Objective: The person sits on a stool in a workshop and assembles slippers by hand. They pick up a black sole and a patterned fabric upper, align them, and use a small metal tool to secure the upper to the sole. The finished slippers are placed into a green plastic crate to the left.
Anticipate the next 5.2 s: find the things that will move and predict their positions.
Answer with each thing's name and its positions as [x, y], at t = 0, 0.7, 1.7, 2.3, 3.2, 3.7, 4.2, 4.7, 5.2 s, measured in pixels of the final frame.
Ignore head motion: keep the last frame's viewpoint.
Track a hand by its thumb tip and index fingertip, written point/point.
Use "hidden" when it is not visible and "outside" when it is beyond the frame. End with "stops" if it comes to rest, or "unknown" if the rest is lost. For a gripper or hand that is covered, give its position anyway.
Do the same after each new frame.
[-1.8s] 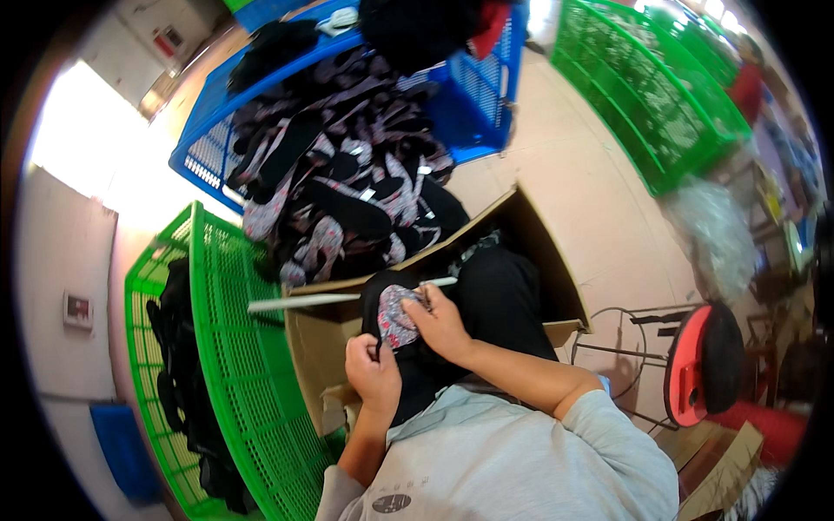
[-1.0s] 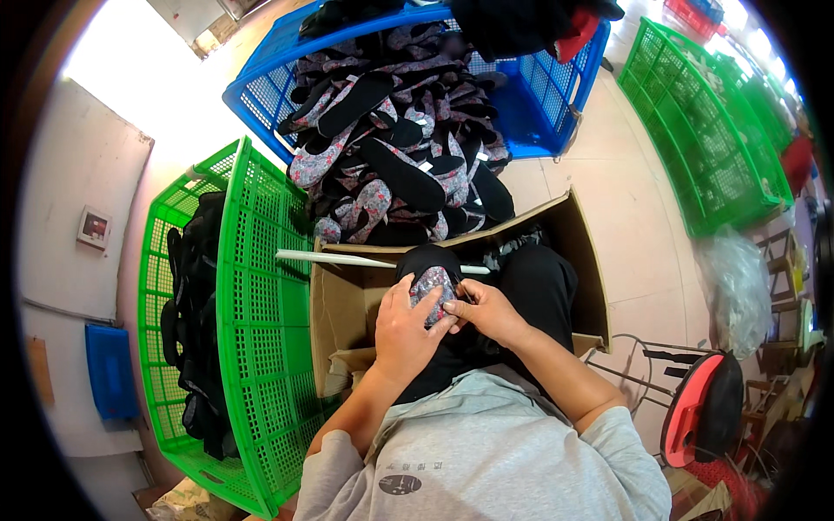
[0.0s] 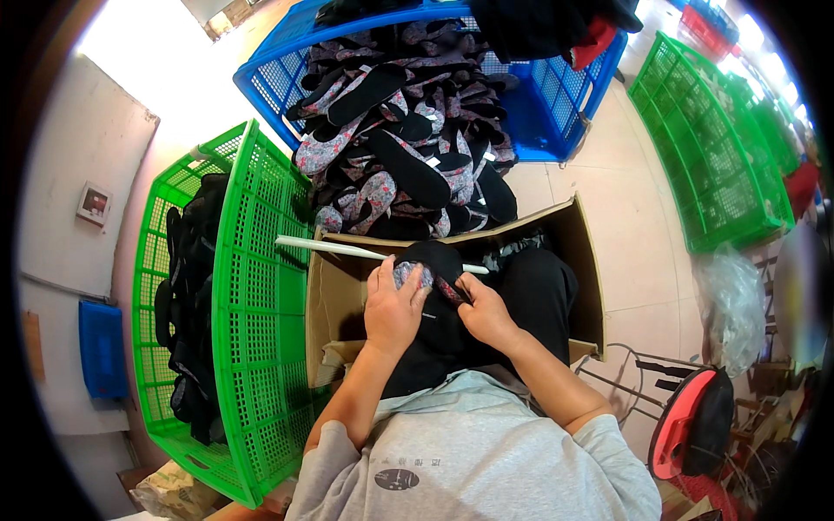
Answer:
black slipper with floral lining: [430, 287] [418, 278] [405, 315] [407, 307] [425, 306] [387, 343] [421, 312] stops
small metal thread snips: [464, 292] [445, 290] [471, 305] [467, 310] [512, 267] [495, 277] [508, 278] [502, 306] [506, 300]
left hand: [423, 289]/[416, 269] [387, 260]/[386, 258] [350, 283]/[367, 236] [353, 258]/[354, 252] [342, 267]/[366, 274] [361, 315]/[381, 294] [448, 326]/[450, 322] [471, 329]/[476, 300] [469, 316]/[473, 298]
right hand: [463, 304]/[458, 290] [444, 306]/[444, 295] [458, 329]/[453, 320] [458, 315]/[452, 304] [483, 270]/[481, 267] [479, 278]/[469, 276] [486, 282]/[476, 285] [478, 303]/[471, 307] [487, 304]/[477, 287]

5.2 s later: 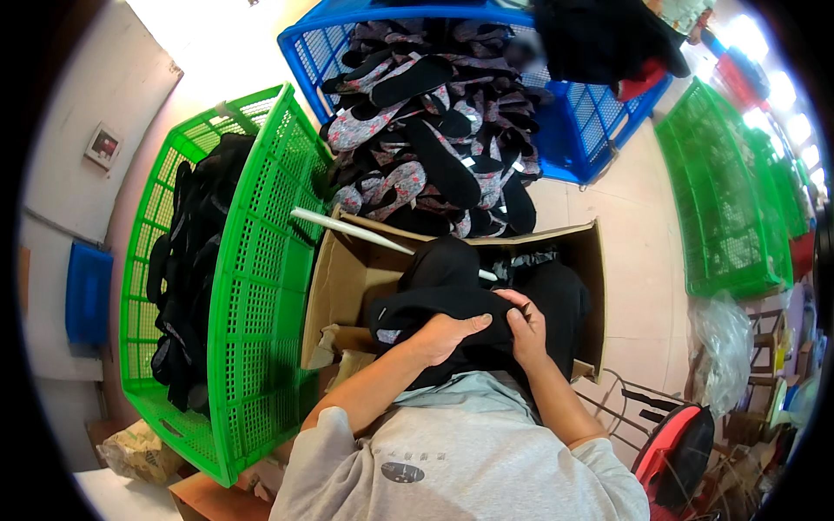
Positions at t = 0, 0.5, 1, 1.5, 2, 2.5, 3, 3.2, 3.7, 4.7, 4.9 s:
black slipper with floral lining: [440, 310] [430, 310] [430, 295] [445, 302] [437, 293] [450, 292] [430, 282] [421, 278] [427, 292] [466, 310] [486, 293]
small metal thread snips: [525, 310] [511, 313] [500, 308] [504, 304] [497, 300] [494, 296] [493, 299] [492, 300] [491, 303] [513, 315] [512, 317]
left hand: [487, 320]/[492, 303] [471, 327]/[473, 314] [401, 306]/[397, 297] [396, 299]/[401, 273] [376, 296]/[387, 266] [472, 291]/[494, 254] [716, 309]/[752, 301] [674, 383]/[704, 384] [425, 307]/[427, 301] [466, 286]/[482, 278] [464, 264]/[500, 254]
right hand: [507, 311]/[499, 293] [490, 316]/[484, 305] [483, 312]/[478, 299] [492, 303]/[482, 299] [487, 299]/[480, 290] [486, 293]/[477, 290] [475, 300]/[470, 286] [477, 308]/[471, 296] [478, 307]/[469, 304] [501, 316]/[488, 294] [479, 334]/[469, 304]

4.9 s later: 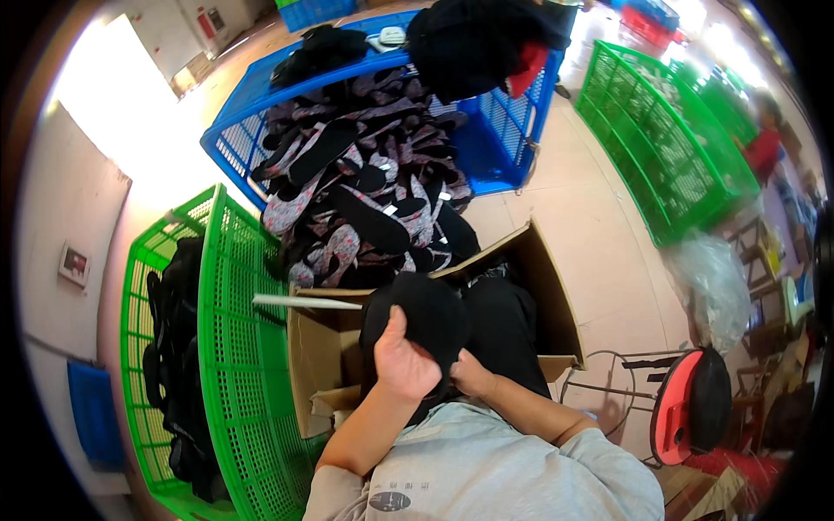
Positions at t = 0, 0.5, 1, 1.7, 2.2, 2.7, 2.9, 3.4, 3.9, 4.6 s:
black slipper with floral lining: [427, 326] [436, 313] [422, 323] [431, 315] [421, 335] [406, 368] [404, 372] [150, 269] hidden hidden
small metal thread snips: [466, 339] [465, 345] [454, 350] [461, 338] [457, 343] [454, 365] [449, 370] [445, 354] [449, 357] [445, 369]
left hand: [390, 307]/[418, 288] [440, 340]/[443, 333] [428, 341]/[422, 344] [459, 383]/[443, 372] [379, 335]/[369, 327] [355, 342]/[358, 341] [351, 357]/[349, 361] [156, 324]/[166, 319] [389, 365]/[392, 344] [388, 239]/[395, 247]
right hand: [438, 364]/[425, 340] [457, 348]/[434, 341] [442, 357]/[425, 348] [452, 343]/[437, 334] [447, 349]/[428, 346] [448, 371]/[431, 379] [444, 371]/[428, 380] [433, 359]/[423, 366] [437, 365]/[427, 369] [435, 382]/[422, 382]

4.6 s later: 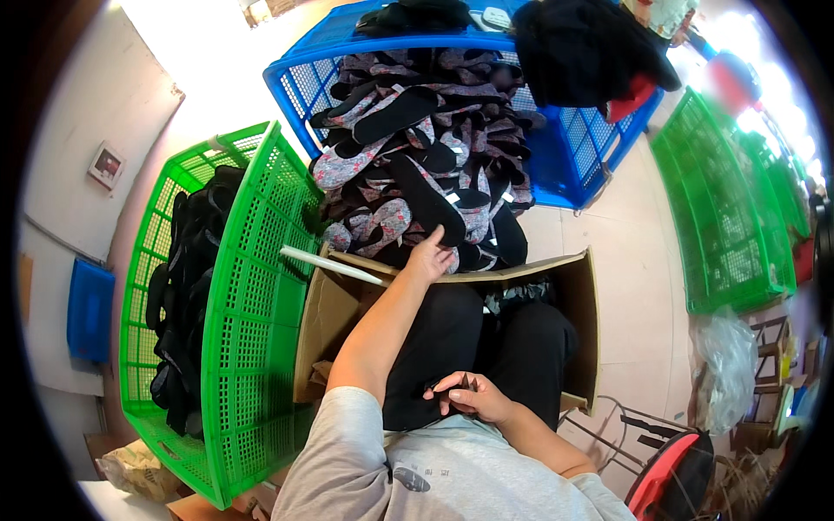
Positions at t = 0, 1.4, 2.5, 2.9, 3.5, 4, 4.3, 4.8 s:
floral slipper with black sole: [427, 199] [412, 371] [411, 368] [405, 371] [409, 370] [427, 378] [430, 374] [421, 373]
small metal thread snips: [468, 383] [495, 363] [515, 350] [495, 359] [499, 358] [486, 349] [541, 343] [461, 344]
left hand: [444, 226]/[447, 235] [445, 381]/[442, 368] [443, 337]/[440, 336] [443, 345]/[441, 343] [359, 352]/[356, 334] [400, 324]/[399, 327] [388, 294]/[392, 299] [321, 292]/[324, 293]
right hand: [454, 393]/[440, 388] [472, 369]/[468, 350] [490, 355]/[495, 330] [475, 371]/[475, 350] [479, 373]/[478, 354] [472, 357]/[463, 345] [524, 352]/[492, 339] [445, 355]/[437, 337]

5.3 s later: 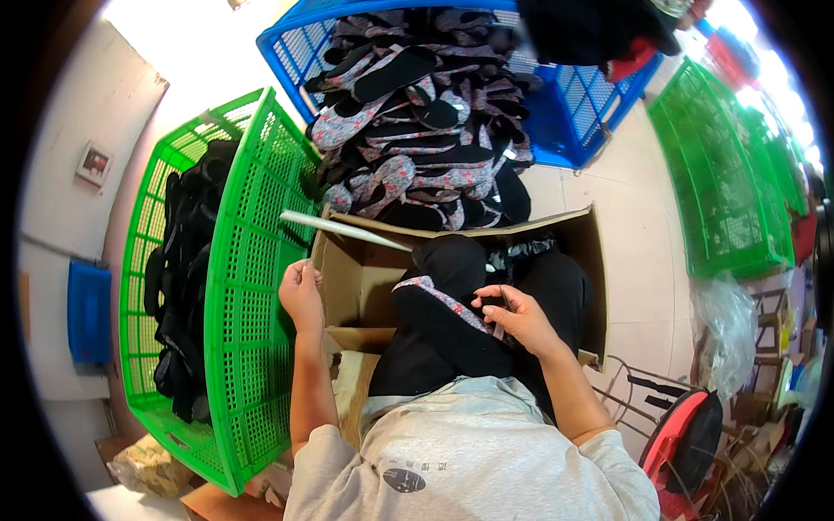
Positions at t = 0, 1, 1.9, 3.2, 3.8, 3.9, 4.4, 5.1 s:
floral slipper with black sole: [452, 323] [441, 343] [437, 351] [441, 353] [441, 352] [440, 353] [461, 308] [444, 314]
small metal thread snips: [503, 301] [485, 331] [479, 339] [477, 339] [479, 337] [480, 337] [508, 312] [486, 306]
left hand: [309, 261]/[312, 262] [436, 80]/[428, 65] [455, 98]/[457, 85] [429, 138]/[429, 137] [379, 43]/[366, 45] [352, 54]/[344, 52] [386, 261]/[380, 235] [429, 295]/[418, 263]
right hand: [487, 310]/[478, 296] [468, 349]/[456, 332] [467, 361]/[452, 340] [466, 362]/[452, 339] [468, 361]/[454, 340] [469, 362]/[456, 342] [482, 334]/[478, 314] [467, 316]/[455, 304]

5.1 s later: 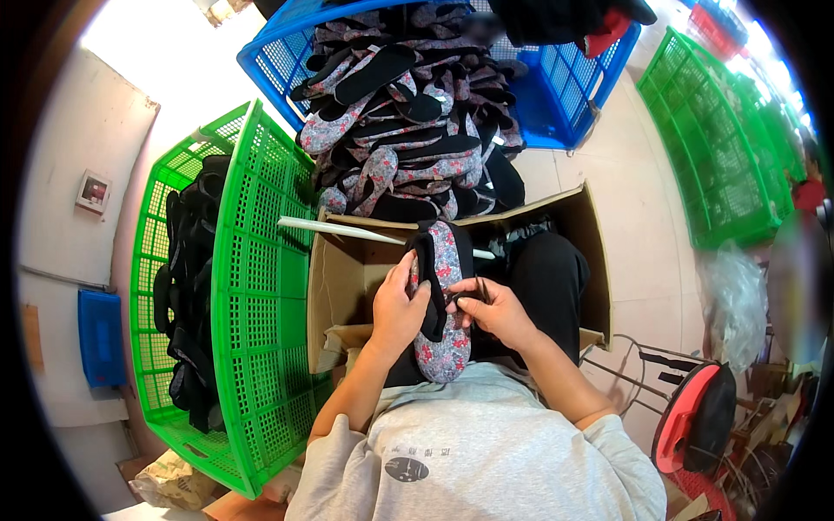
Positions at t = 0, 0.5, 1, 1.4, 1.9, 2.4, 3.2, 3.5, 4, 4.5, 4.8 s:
floral slipper with black sole: [440, 302] [437, 300] [441, 305] [444, 307] [444, 307] [446, 304] [421, 331] [423, 339] [425, 334] stops
small metal thread snips: [481, 290] [488, 270] [472, 254] [466, 260] [462, 256] [479, 248] [495, 279] [511, 276] [529, 252] [485, 291] [473, 281]
left hand: [425, 285]/[411, 254] [423, 252]/[417, 234] [438, 246]/[441, 235] [442, 250]/[443, 240] [444, 250]/[445, 240] [445, 258]/[437, 237] [445, 273]/[454, 266] [454, 292]/[458, 287] [468, 282]/[454, 279] [475, 265]/[463, 271] [476, 262]/[468, 270]
right hand: [463, 302]/[451, 291] [468, 275]/[459, 263] [474, 257]/[472, 247] [467, 267]/[469, 258] [462, 265]/[466, 256] [479, 251]/[476, 247] [481, 281]/[474, 283] [487, 280]/[490, 284] [516, 258]/[498, 256] [495, 292]/[488, 300] [488, 286]/[484, 296]

